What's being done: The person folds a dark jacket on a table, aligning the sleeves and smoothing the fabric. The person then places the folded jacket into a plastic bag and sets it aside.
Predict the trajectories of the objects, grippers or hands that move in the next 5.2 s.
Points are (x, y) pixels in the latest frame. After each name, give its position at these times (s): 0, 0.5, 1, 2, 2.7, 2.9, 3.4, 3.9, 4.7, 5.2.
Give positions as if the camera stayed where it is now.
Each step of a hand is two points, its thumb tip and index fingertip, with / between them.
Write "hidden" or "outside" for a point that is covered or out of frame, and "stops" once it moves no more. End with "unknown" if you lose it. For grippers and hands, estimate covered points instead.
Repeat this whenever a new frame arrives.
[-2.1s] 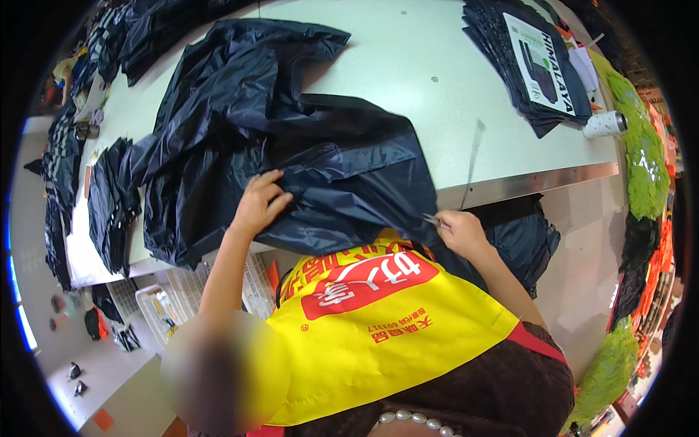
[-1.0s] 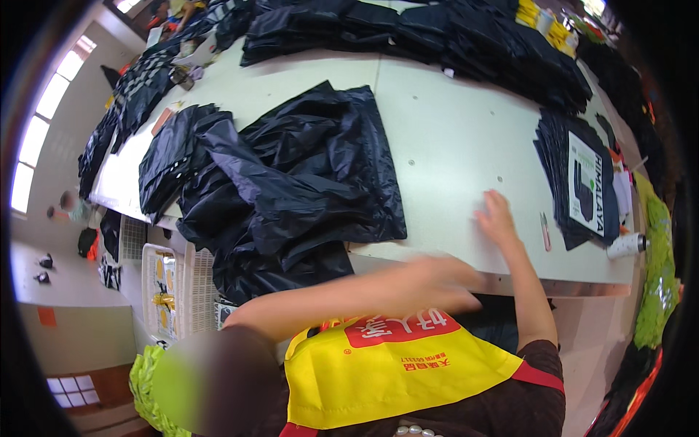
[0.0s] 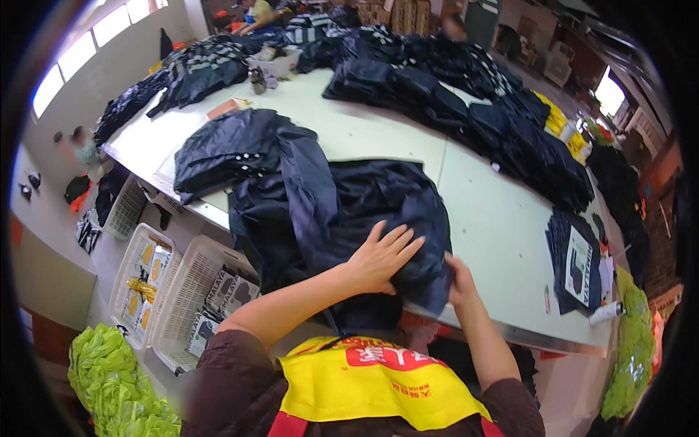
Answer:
dark navy jacket: (344, 224) (317, 286) (275, 324) (411, 225) (428, 236) (411, 232) (408, 227) (406, 226) (407, 225) (409, 220)
left hand: (402, 289)/(431, 248) (257, 348)/(259, 348) (71, 276)/(70, 285) (375, 240)/(364, 217) (338, 211)/(340, 198) (341, 209)/(343, 197) (439, 256)/(434, 265) (435, 260)/(435, 264) (442, 248)/(439, 256) (484, 246)/(476, 248)
right hand: (441, 257)/(427, 255) (327, 254)/(327, 261) (420, 367)/(416, 353) (459, 271)/(485, 250) (555, 234)/(552, 233) (487, 235)/(482, 237) (453, 250)/(447, 251) (450, 268)/(450, 253) (440, 279)/(444, 281) (472, 280)/(460, 273)

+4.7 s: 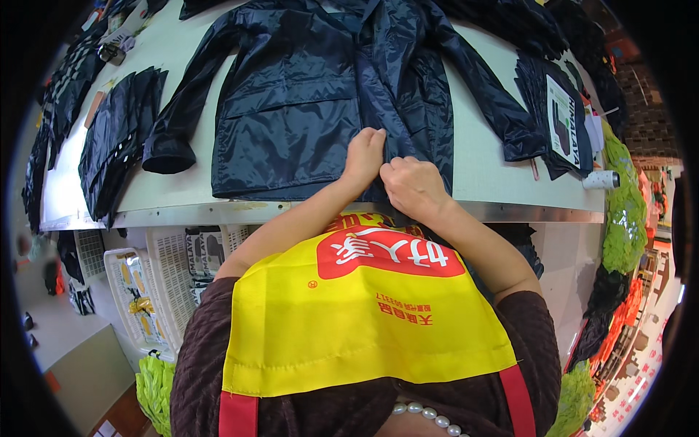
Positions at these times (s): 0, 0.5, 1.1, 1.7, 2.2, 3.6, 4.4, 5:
dark navy jacket: (335, 104) (331, 100) (340, 98) (326, 80) (329, 72) (360, 100) stops
left hand: (380, 130)/(380, 140) (438, 118)/(427, 122) (365, 146)/(348, 141) (360, 157)/(356, 154) (333, 116)/(351, 118) (369, 137)/(368, 135) (370, 138)/(363, 137) (366, 143)/(367, 146)
right hand: (388, 177)/(394, 178) (432, 169)/(414, 161) (452, 154)/(436, 137) (365, 133)/(368, 124) (372, 122)/(373, 114) (387, 146)/(390, 147) (384, 144)/(388, 148) (376, 161)/(374, 173)

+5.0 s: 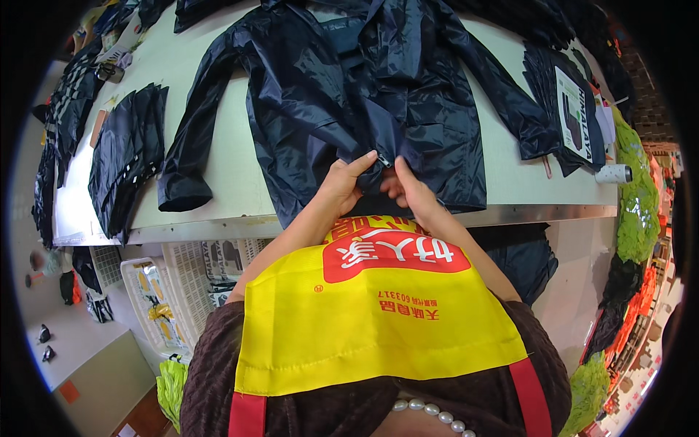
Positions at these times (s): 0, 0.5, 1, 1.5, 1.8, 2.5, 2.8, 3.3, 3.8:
dark navy jacket: (366, 109) (367, 93) (363, 93) (315, 99) (325, 115) (337, 87) (365, 114) (349, 114) (337, 127)
left hand: (374, 153)/(376, 155) (369, 158)/(367, 158) (326, 175)/(316, 170) (217, 118)/(202, 120) (208, 141)/(204, 149) (181, 182)/(184, 185) (218, 154)/(216, 153) (224, 159)/(221, 163) (231, 161)/(231, 159)
right hand: (385, 170)/(383, 182) (382, 161)/(381, 160) (503, 106)/(503, 96) (495, 257)/(490, 248) (473, 145)/(475, 142) (506, 46)/(500, 37) (522, 99)/(527, 93) (438, 128)/(430, 120) (310, 128)/(323, 129)

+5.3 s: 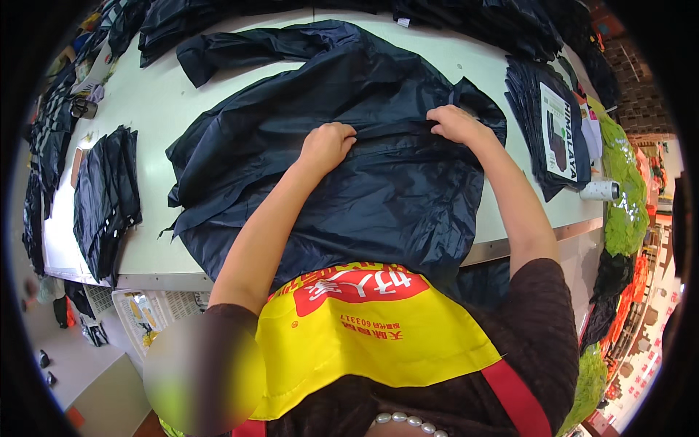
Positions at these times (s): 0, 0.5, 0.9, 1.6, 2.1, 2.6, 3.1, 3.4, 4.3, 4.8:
dark navy jacket: (344, 153) (345, 154) (343, 154) (301, 171) (285, 176) (277, 168) (276, 169) (277, 168) (321, 164) (327, 153)
left hand: (352, 141)/(350, 129) (355, 133)/(352, 129) (358, 135)/(344, 130) (267, 179)/(272, 168) (187, 154)/(183, 167) (130, 100)/(125, 99) (180, 196)/(181, 192) (182, 194)/(182, 192) (182, 186)/(175, 191) (384, 226)/(373, 198)
right hand: (435, 131)/(430, 121) (435, 125)/(436, 118) (436, 125)/(440, 123) (317, 150)/(311, 133) (276, 168)/(271, 166) (273, 167)/(272, 159) (277, 157)/(279, 152) (277, 160)/(279, 155) (297, 154)/(297, 140) (459, 166)/(451, 155)

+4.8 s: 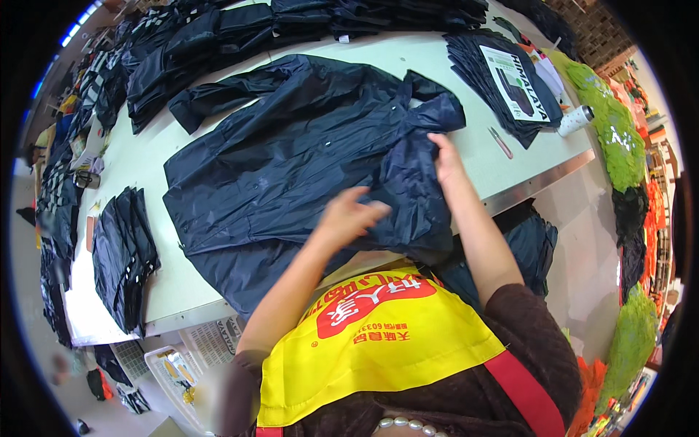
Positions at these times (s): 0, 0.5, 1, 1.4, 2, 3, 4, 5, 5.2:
dark navy jacket: (311, 164) (298, 187) (299, 206) (291, 206) (250, 294) (307, 179) (307, 173) (292, 150) (284, 147)
left hand: (373, 206)/(359, 188) (337, 239)/(343, 219) (353, 271)/(353, 253) (348, 281)/(346, 259) (221, 411)/(212, 404) unknown
right hand: (426, 138)/(418, 134) (421, 200)/(418, 182) (373, 149)/(371, 143) (398, 110)/(394, 103) (313, 172)/(293, 159) (466, 147)/(433, 143) (461, 201)/(464, 195) (356, 74)/(373, 53) (357, 73)/(372, 48)

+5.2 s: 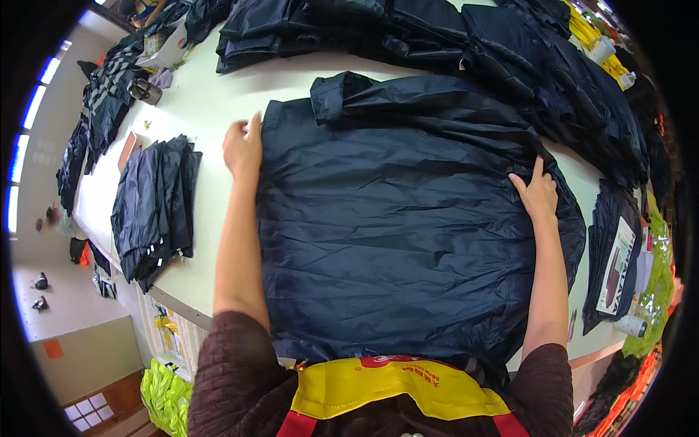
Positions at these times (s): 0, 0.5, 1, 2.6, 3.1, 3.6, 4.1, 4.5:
dark navy jacket: (399, 224) (412, 216) (426, 239) (421, 269) (427, 308) (438, 299) (423, 301) (409, 287)
left hand: (257, 119)/(247, 125) (263, 91)/(255, 97) (301, 197)/(281, 168) (367, 312)/(353, 278) (234, 288)/(241, 291) (267, 311)/(272, 310) (255, 321)/(277, 327) (264, 316)/(270, 310)
right hand: (513, 174)/(542, 154) (548, 149)/(562, 154) (547, 203)/(564, 189) (456, 343)/(490, 317) (459, 351)/(482, 321) (539, 324)/(542, 316) (520, 309)/(535, 291) (483, 315)/(513, 284)

